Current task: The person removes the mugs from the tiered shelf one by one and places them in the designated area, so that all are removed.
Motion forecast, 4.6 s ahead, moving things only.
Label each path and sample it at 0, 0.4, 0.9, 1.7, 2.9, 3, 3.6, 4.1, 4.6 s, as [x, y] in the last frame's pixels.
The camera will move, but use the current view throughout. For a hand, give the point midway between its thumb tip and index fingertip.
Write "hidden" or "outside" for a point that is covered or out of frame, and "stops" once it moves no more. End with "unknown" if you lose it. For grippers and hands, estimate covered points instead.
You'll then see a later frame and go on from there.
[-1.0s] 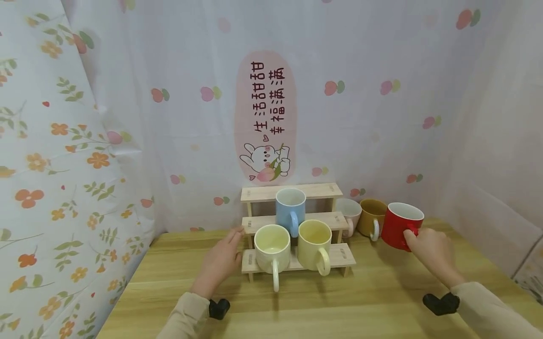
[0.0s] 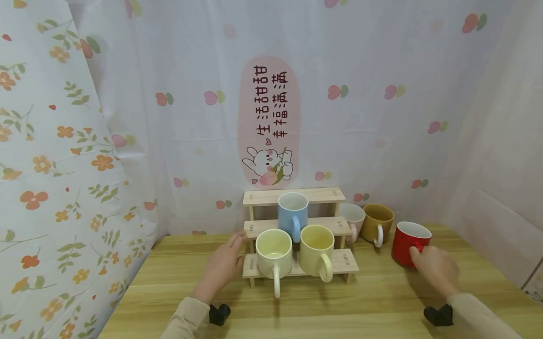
red mug: [411, 244] [409, 238] [408, 230] [405, 223] stops
right hand: [424, 258] [420, 251] [417, 246] [414, 243] [376, 240] [370, 238] [341, 230] [323, 227] [304, 227]

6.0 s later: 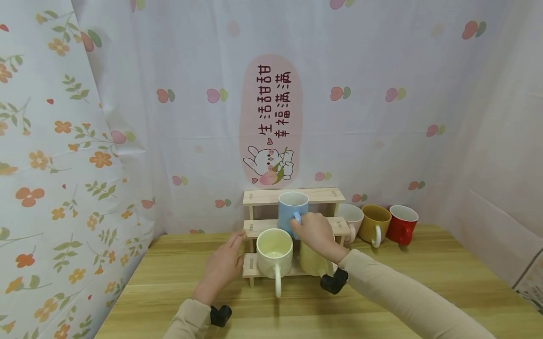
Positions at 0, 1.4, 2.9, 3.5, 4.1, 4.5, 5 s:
light blue mug: [293, 213] [347, 203] [374, 251] [371, 250] [369, 246] stops
right hand: [305, 227] [364, 223] [388, 269] [383, 267] [378, 263] [376, 264] [373, 264]

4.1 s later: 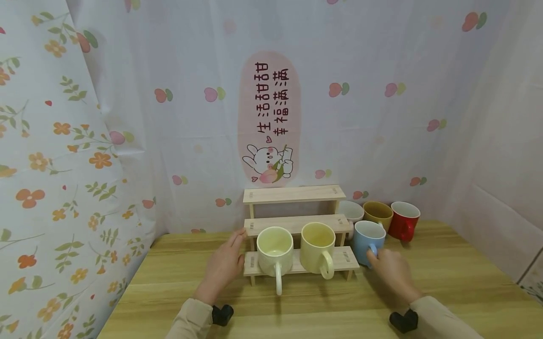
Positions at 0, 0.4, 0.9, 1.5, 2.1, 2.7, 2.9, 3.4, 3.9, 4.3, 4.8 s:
pale yellow mug: [317, 248] [317, 248] [317, 248] [317, 248] [317, 248] [317, 248] [317, 247] [317, 247] [324, 251] [336, 252] [354, 255]
right hand: [379, 260] [377, 261] [374, 261] [373, 257] [354, 264] [333, 270] [331, 269] [334, 265] [345, 267] [357, 269] [377, 270]

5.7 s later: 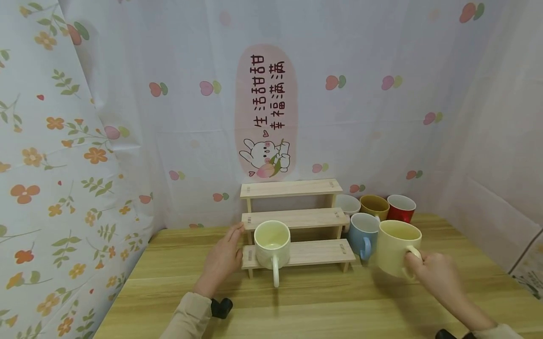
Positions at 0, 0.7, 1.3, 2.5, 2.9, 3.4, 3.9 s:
pale yellow mug: [398, 248] [402, 244] [397, 239] [396, 232] stops
right hand: [420, 266] [419, 259] [413, 253] [404, 249] [404, 248] [400, 250] [385, 256]

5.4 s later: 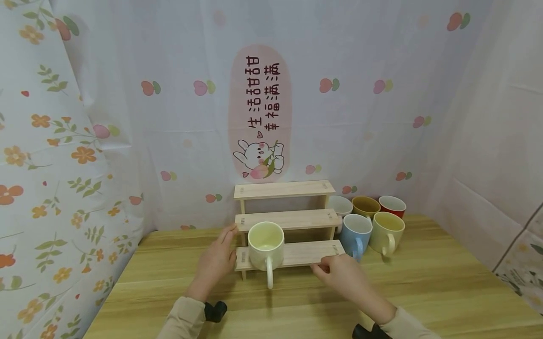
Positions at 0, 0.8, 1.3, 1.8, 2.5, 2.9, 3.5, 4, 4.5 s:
cream mug: [266, 246] [266, 246] [266, 246] [266, 247] [266, 246] [265, 247] [271, 249] [280, 250] [299, 253]
right hand: [323, 273] [284, 287] [276, 287] [289, 280] [289, 270] [288, 268] [295, 271] [302, 275] [323, 280]

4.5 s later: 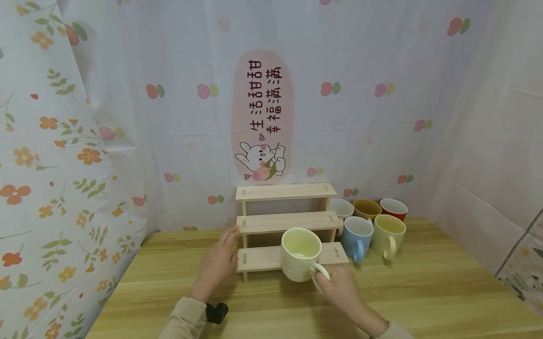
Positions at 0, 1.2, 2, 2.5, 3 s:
cream mug: [300, 254] [361, 264] [380, 271] [382, 265] [378, 260]
right hand: [323, 282] [386, 295] [404, 298] [403, 292] [397, 289]

